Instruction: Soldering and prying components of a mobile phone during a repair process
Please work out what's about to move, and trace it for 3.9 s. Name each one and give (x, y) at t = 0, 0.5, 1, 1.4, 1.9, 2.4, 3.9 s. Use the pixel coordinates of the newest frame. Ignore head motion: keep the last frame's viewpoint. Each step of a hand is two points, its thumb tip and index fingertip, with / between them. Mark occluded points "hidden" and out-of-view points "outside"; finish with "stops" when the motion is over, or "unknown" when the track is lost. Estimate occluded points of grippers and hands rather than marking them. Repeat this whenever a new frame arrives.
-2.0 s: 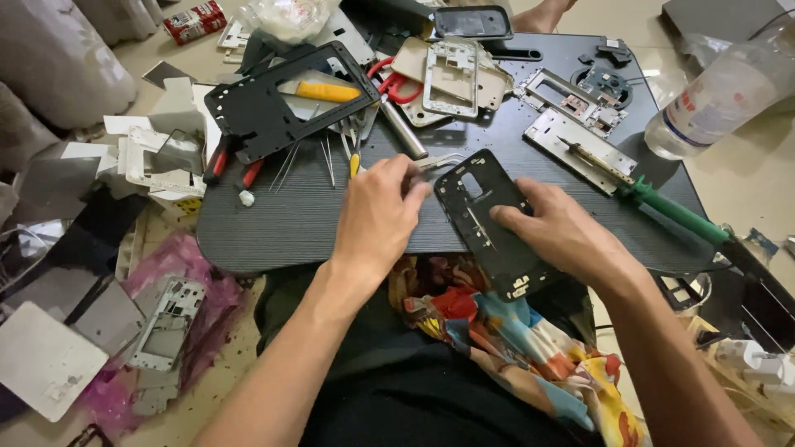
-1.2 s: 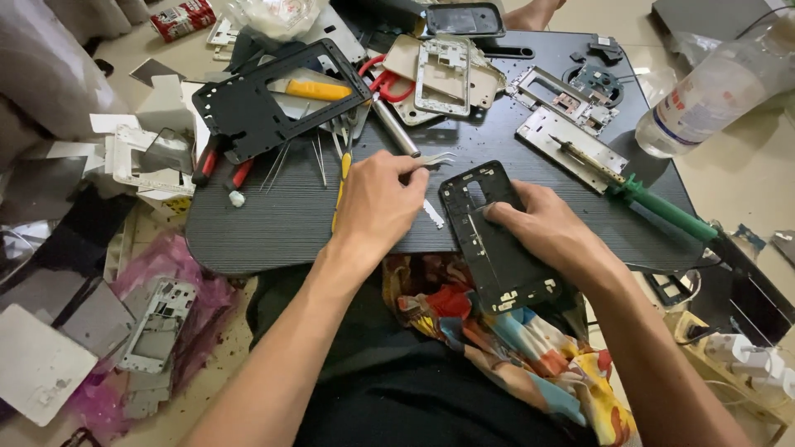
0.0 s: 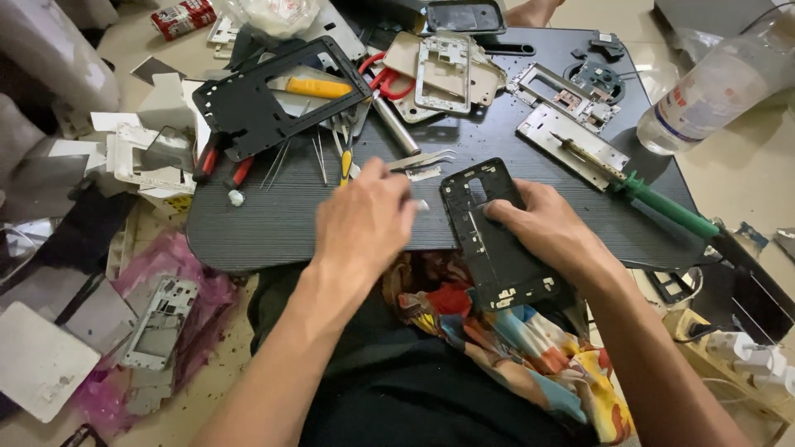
black phone mid-frame: (498, 233) (500, 232) (497, 230) (485, 234) (480, 237) stops
small silver metal strip: (422, 205) hidden hidden hidden hidden (446, 199) hidden
left hand: (405, 202)/(402, 200) (411, 182)/(415, 181) (416, 172)/(416, 170) (427, 182)/(433, 189) (427, 188)/(425, 202) (437, 205)/(436, 216) (426, 200)/(425, 207)
right hand: (486, 211)/(486, 222) (489, 212)/(489, 222) (487, 207)/(487, 212) (459, 215)/(472, 216) stops

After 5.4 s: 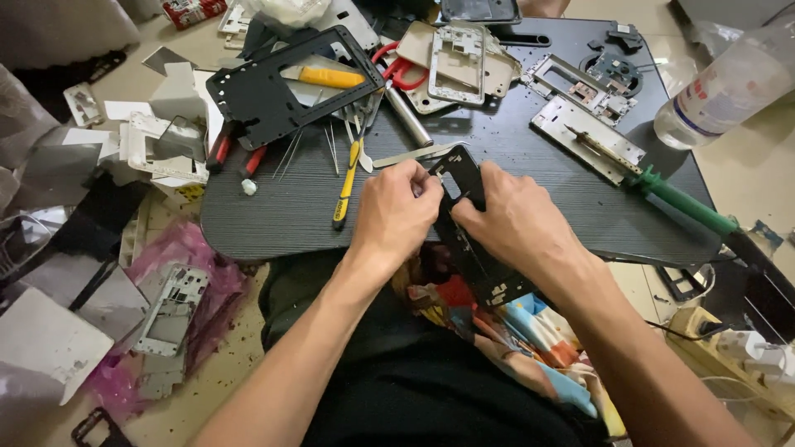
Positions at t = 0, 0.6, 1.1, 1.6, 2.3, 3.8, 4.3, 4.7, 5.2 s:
black phone mid-frame: (478, 226) (478, 226) (480, 226) (476, 225) (475, 226) (491, 189) (487, 192) (499, 184) (497, 188)
small silver metal strip: (441, 183) (442, 183) (447, 186) hidden hidden (438, 179) (440, 184) (431, 173) (432, 166)
left hand: (431, 182)/(431, 197) (435, 186)/(434, 199) (442, 192)/(442, 204) (432, 182)/(430, 196) (436, 186)/(435, 200) (431, 183)/(427, 188) (434, 191)/(433, 191) (422, 179)/(429, 183) (425, 168)/(428, 177)
right hand: (465, 205)/(485, 208) (465, 206)/(485, 208) (463, 206)/(482, 207) (463, 205)/(485, 206) (461, 205)/(482, 207) (487, 194)/(484, 154) (457, 213)/(449, 178) (450, 219)/(449, 173) (440, 211)/(451, 179)

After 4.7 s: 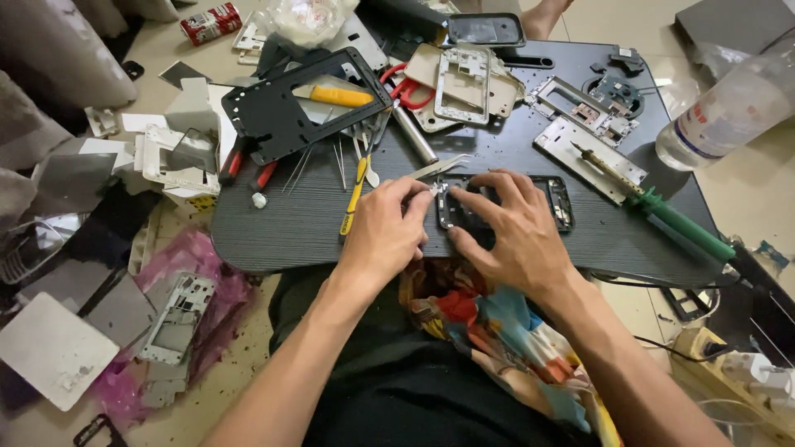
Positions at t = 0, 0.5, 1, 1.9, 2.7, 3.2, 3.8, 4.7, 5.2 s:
black phone mid-frame: (503, 202) (501, 206) (507, 209) (507, 209) (500, 206) (521, 186) stops
green-handled soldering iron: (655, 204) (655, 204) (655, 204) (487, 187) (430, 179) (472, 222) (471, 231) (470, 227) (476, 221)
small silver metal strip: (436, 189) (437, 182) (433, 178) hidden hidden (419, 196) stops
left hand: (428, 195)/(434, 199) (431, 184)/(433, 193) (427, 181)/(423, 183) (438, 222)/(468, 176) (445, 209)/(447, 188) (482, 254)/(480, 207) (469, 252)/(473, 221) (464, 247)/(470, 225) (472, 237)/(473, 214)
right hand: (454, 234)/(453, 188) (445, 226)/(455, 194) (675, 218)/(712, 173) (479, 220)/(461, 219) (488, 231)/(515, 171) (514, 216)/(556, 166) (522, 223)/(556, 166) stops

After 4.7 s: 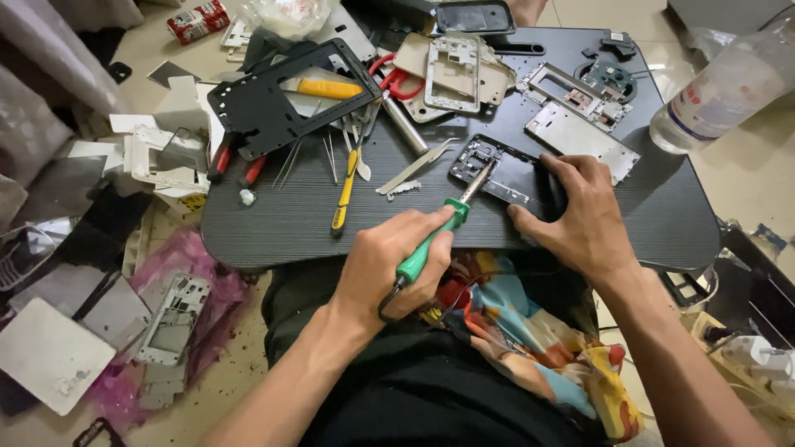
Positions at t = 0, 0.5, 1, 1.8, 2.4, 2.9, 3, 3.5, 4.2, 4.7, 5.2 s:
green-handled soldering iron: (453, 216) (457, 209) (453, 208) (455, 209) (453, 208) (447, 205) (442, 201) (437, 192) (444, 201) (440, 200) (447, 207)
left hand: (450, 237)/(457, 215) (457, 226)/(460, 204) (453, 224)/(458, 205) (454, 220)/(459, 208) (450, 215)/(455, 204) (434, 202)/(449, 194) (423, 197)/(444, 186) (445, 197)/(437, 185) (442, 201)/(444, 194) (436, 194)/(440, 196) (448, 205)/(444, 207)

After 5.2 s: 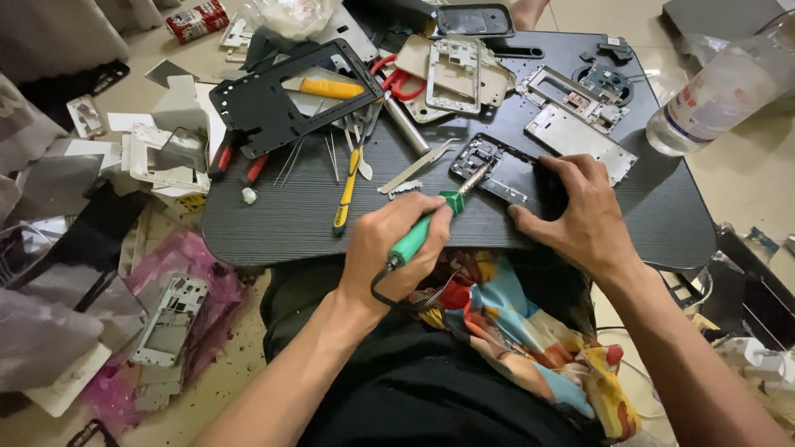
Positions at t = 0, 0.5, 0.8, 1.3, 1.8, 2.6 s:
green-handled soldering iron: (448, 206) (429, 185) (438, 195) (444, 204) (455, 213) (459, 212)
left hand: (450, 204)/(446, 206) (420, 175)/(428, 189) (432, 193)/(435, 194) (436, 199)/(440, 208) (458, 215)/(454, 219) (466, 215)/(459, 220)

